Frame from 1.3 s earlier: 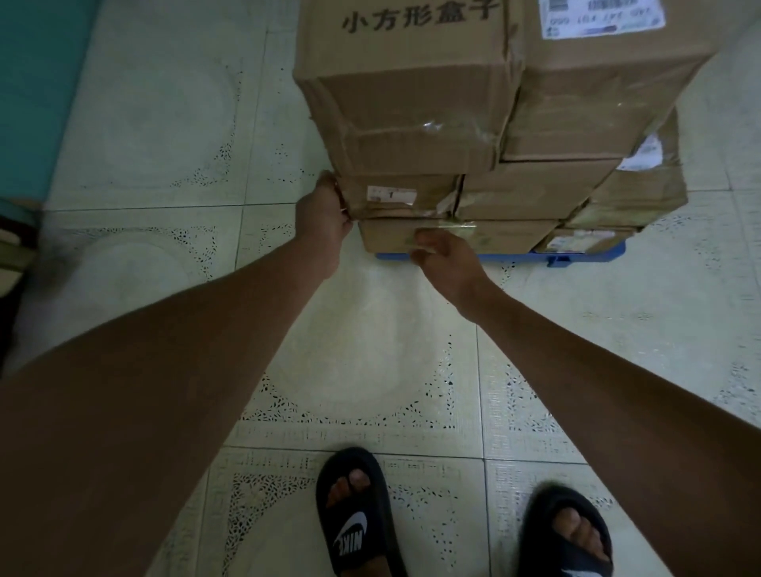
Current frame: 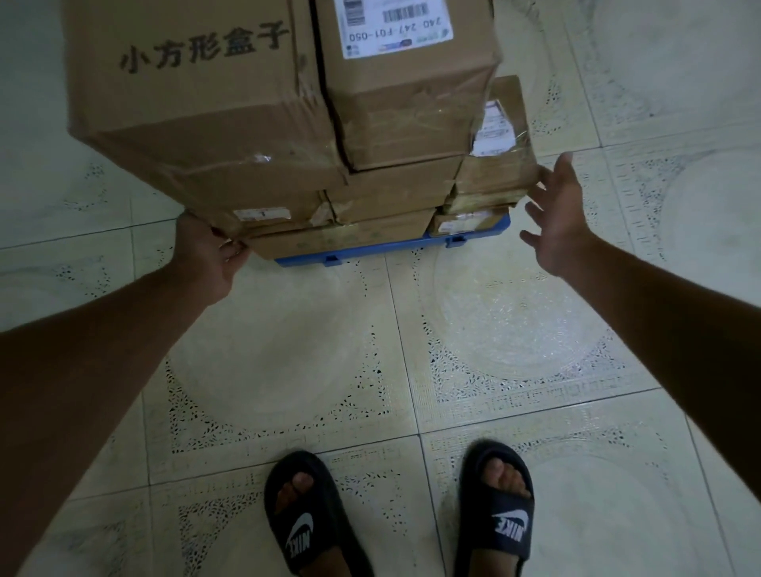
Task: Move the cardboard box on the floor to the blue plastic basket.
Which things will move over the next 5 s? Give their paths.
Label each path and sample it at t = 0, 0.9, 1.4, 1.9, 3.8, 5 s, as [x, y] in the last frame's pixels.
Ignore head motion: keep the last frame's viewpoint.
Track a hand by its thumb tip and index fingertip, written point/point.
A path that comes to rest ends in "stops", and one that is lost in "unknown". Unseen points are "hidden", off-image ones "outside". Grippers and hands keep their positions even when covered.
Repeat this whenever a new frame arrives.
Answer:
left hand: [212, 195]/[235, 194] outside/[80, 125] [38, 132]/[96, 156] [158, 104]/[175, 107] [80, 3]/[166, 90] outside
right hand: [562, 158]/[531, 170] outside outside outside outside outside

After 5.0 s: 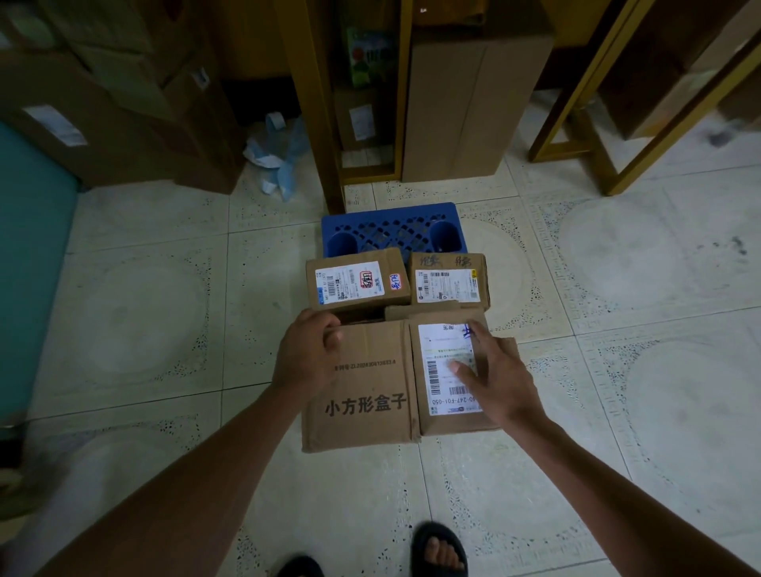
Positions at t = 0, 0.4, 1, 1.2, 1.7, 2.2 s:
left hand: [335, 326]/[338, 326] [338, 321]/[339, 321] [351, 300]/[337, 245] [377, 314]/[369, 249] [373, 308]/[372, 250] [384, 300]/[376, 246]
right hand: [452, 360]/[470, 318] [457, 349]/[476, 309] [457, 270]/[469, 249] [436, 277]/[446, 250] [426, 279]/[426, 244] [434, 276]/[431, 245]

